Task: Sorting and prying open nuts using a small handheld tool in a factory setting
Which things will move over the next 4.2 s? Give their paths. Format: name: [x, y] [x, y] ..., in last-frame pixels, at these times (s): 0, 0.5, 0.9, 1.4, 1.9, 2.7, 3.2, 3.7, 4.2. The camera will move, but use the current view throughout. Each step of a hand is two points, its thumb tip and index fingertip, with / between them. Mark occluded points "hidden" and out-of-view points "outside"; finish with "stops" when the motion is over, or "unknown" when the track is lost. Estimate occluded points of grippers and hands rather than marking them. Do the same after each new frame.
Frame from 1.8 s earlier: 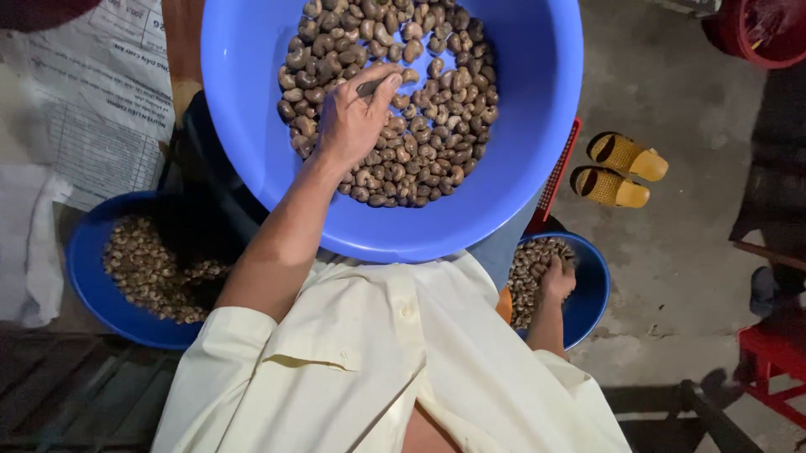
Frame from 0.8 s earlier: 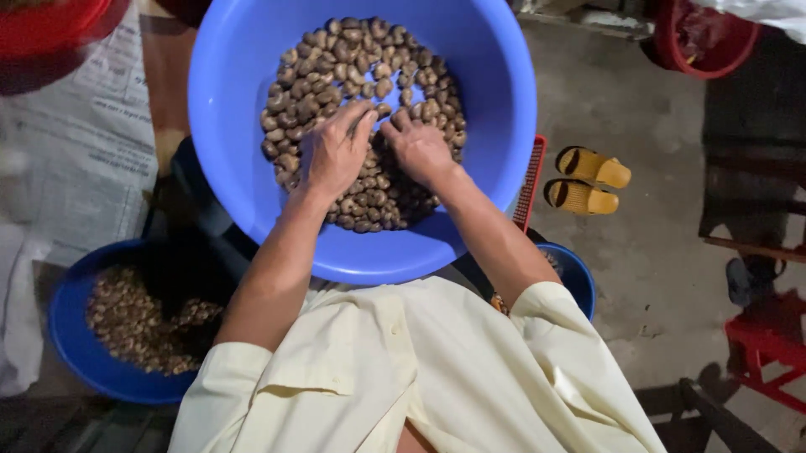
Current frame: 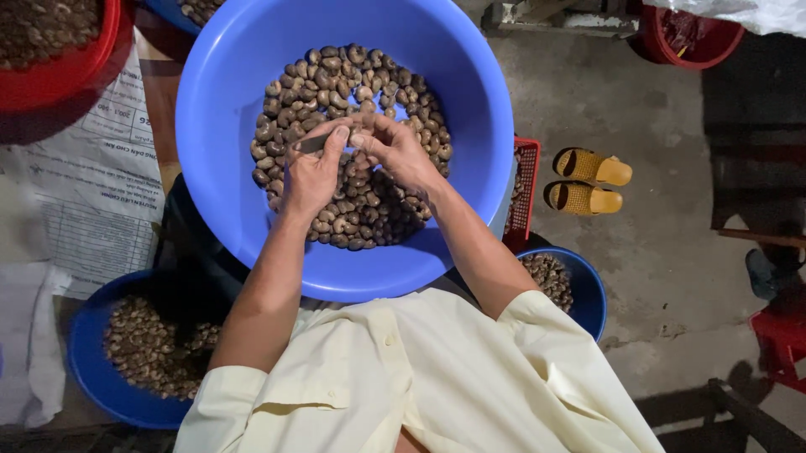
brown cashew nut: [356, 130] [355, 137] [356, 136] [355, 133] [357, 136] [354, 134] [356, 133] [362, 127] [400, 117]
right hand: [350, 141]/[349, 120] [349, 142]/[348, 112] [352, 147]/[349, 115] [350, 140]/[348, 111] [350, 145]/[349, 115] [355, 143]/[349, 122] [356, 137]/[344, 114] [364, 134]/[349, 117] [403, 117]/[388, 108]

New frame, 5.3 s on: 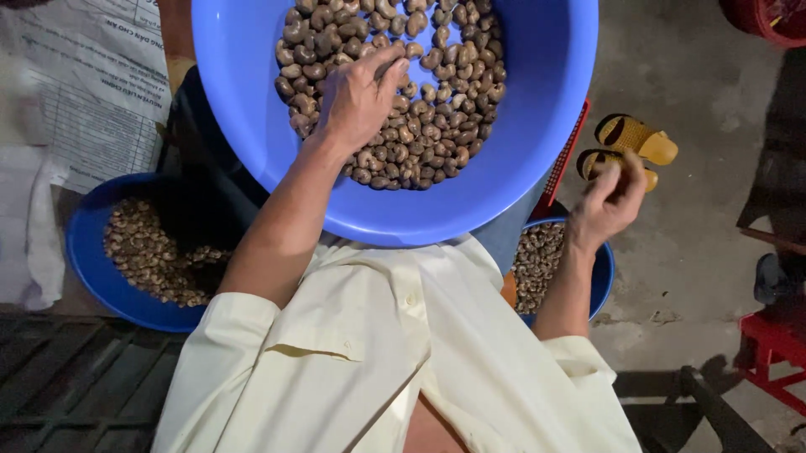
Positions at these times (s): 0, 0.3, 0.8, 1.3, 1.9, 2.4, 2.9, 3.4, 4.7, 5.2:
small dark metal knife: [385, 68] [384, 66] [383, 67] [369, 64] [370, 63] [366, 65] [360, 61] [357, 59] [368, 68] [368, 70]
left hand: [403, 66]/[401, 46] [400, 62]/[398, 44] [398, 62]/[400, 50] [405, 53]/[414, 34] [405, 53]/[415, 38] [404, 54]/[416, 35] [401, 48]/[414, 33] [396, 46]/[409, 32] [407, 54]/[415, 34] [412, 60]/[422, 40]
right hand: [611, 172]/[621, 158] [435, 114]/[440, 104] [415, 92]/[417, 79] [424, 39]/[418, 29] [430, 35]/[413, 31] [435, 37]/[414, 21] [424, 49]/[406, 27] [420, 52]/[403, 33] [414, 52]/[413, 16] [422, 56]/[407, 23]

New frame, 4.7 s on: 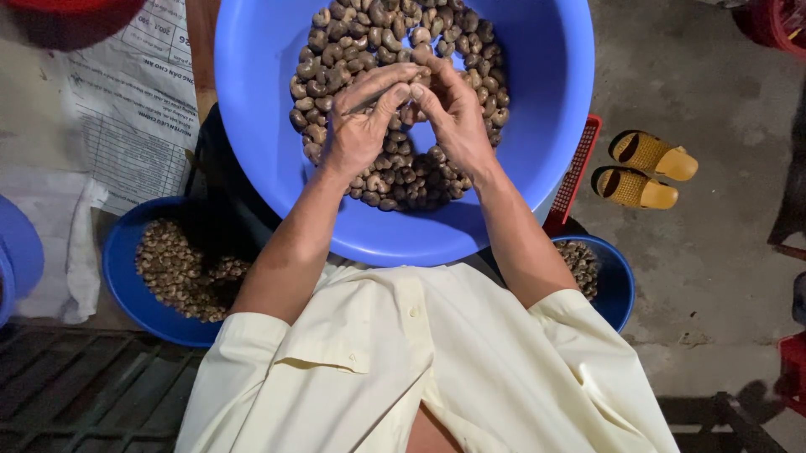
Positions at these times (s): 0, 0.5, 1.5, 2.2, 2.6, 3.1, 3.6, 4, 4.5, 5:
brown cashew nut: [419, 81] [419, 86] [418, 84] [435, 80] [638, 172] hidden hidden hidden hidden hidden
left hand: [405, 89]/[413, 71] [410, 95]/[420, 76] [403, 89]/[414, 72] [393, 83]/[405, 69] [387, 82]/[399, 70] [391, 85]/[402, 74] [394, 85]/[394, 67] [396, 81]/[395, 71] [394, 75]/[405, 66] [393, 78]/[405, 69]
right hand: [413, 87]/[412, 53] [420, 89]/[406, 60] [404, 91]/[404, 68] [426, 88]/[428, 68] [619, 168]/[628, 164] [576, 256]/[593, 254] [468, 106]/[466, 65] [428, 98]/[421, 88] [408, 94]/[410, 65] [401, 94]/[406, 67]

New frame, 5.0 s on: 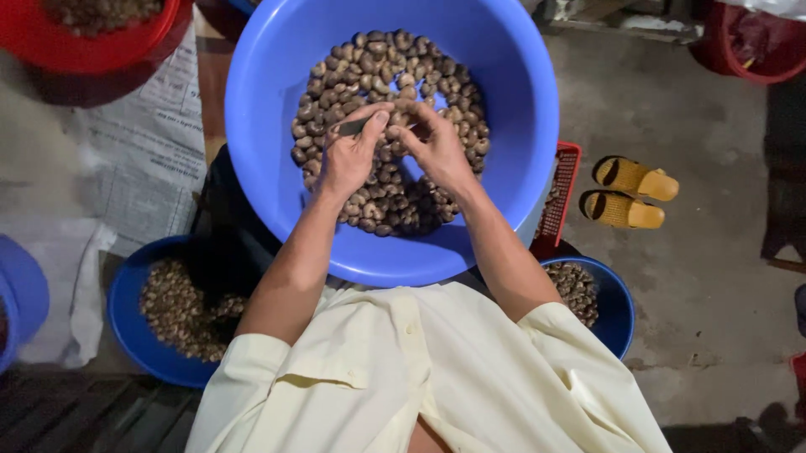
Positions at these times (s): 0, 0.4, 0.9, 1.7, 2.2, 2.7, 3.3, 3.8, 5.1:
brown cashew nut: [397, 120] [396, 121] [399, 121] [394, 120] [399, 116] [399, 120] [408, 120] [412, 110] [402, 117]

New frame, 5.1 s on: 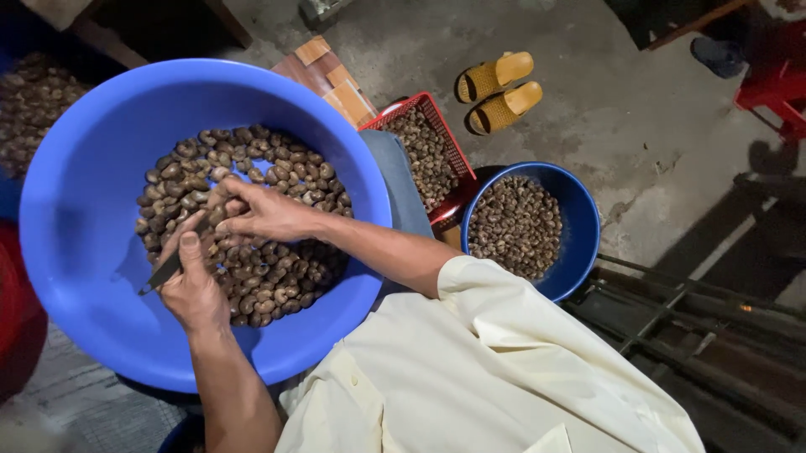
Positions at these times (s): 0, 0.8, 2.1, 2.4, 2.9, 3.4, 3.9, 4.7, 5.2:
small dark metal knife: [169, 267] [169, 267] [165, 270] [161, 271] [164, 274] [155, 274] [173, 263] [194, 249] [195, 248]
left hand: [187, 234]/[194, 218] [189, 237]/[195, 221] [181, 240]/[189, 222] [178, 241]/[186, 222] [183, 242]/[192, 224] [165, 242]/[176, 222] [187, 231]/[194, 221] [201, 233]/[198, 220] [196, 230]/[198, 220]
right hand: [218, 226]/[209, 206] [217, 225]/[215, 214] [214, 218]/[207, 207] [215, 220]/[207, 207] [223, 225]/[212, 209] [225, 212]/[215, 195] [459, 160]/[471, 147] [289, 161]/[278, 149] [264, 193]/[251, 189]

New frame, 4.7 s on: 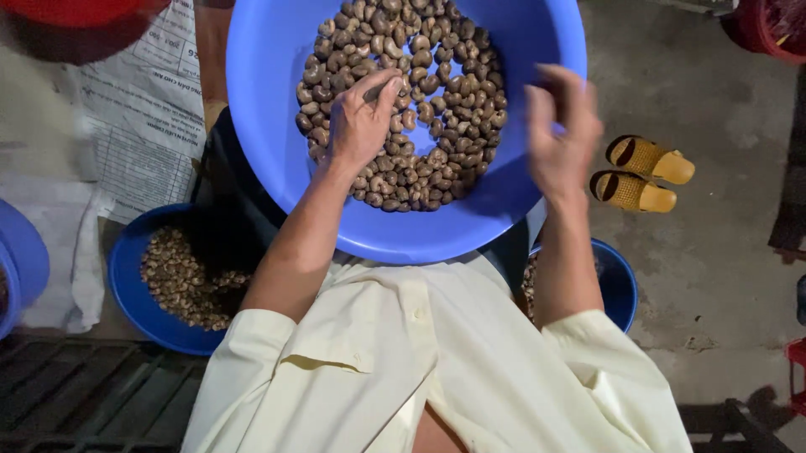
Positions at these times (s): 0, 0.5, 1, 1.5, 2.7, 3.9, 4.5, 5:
small dark metal knife: [374, 92] [384, 93] [369, 92] [351, 84] [351, 84] [367, 95] [368, 94] [356, 87]
left hand: [395, 85]/[396, 71] [401, 80]/[405, 72] [401, 72]/[408, 62] [387, 69]/[403, 60] [391, 66]/[404, 58] [402, 79]/[410, 66] [400, 83]/[407, 75] [397, 70]/[409, 64]
right hand: [535, 95]/[539, 78] [436, 94]/[428, 81] [417, 77]/[410, 65] [410, 86]/[405, 55] [396, 94]/[403, 54] [407, 85]/[409, 55] [397, 103]/[405, 77] [409, 84]/[406, 66]

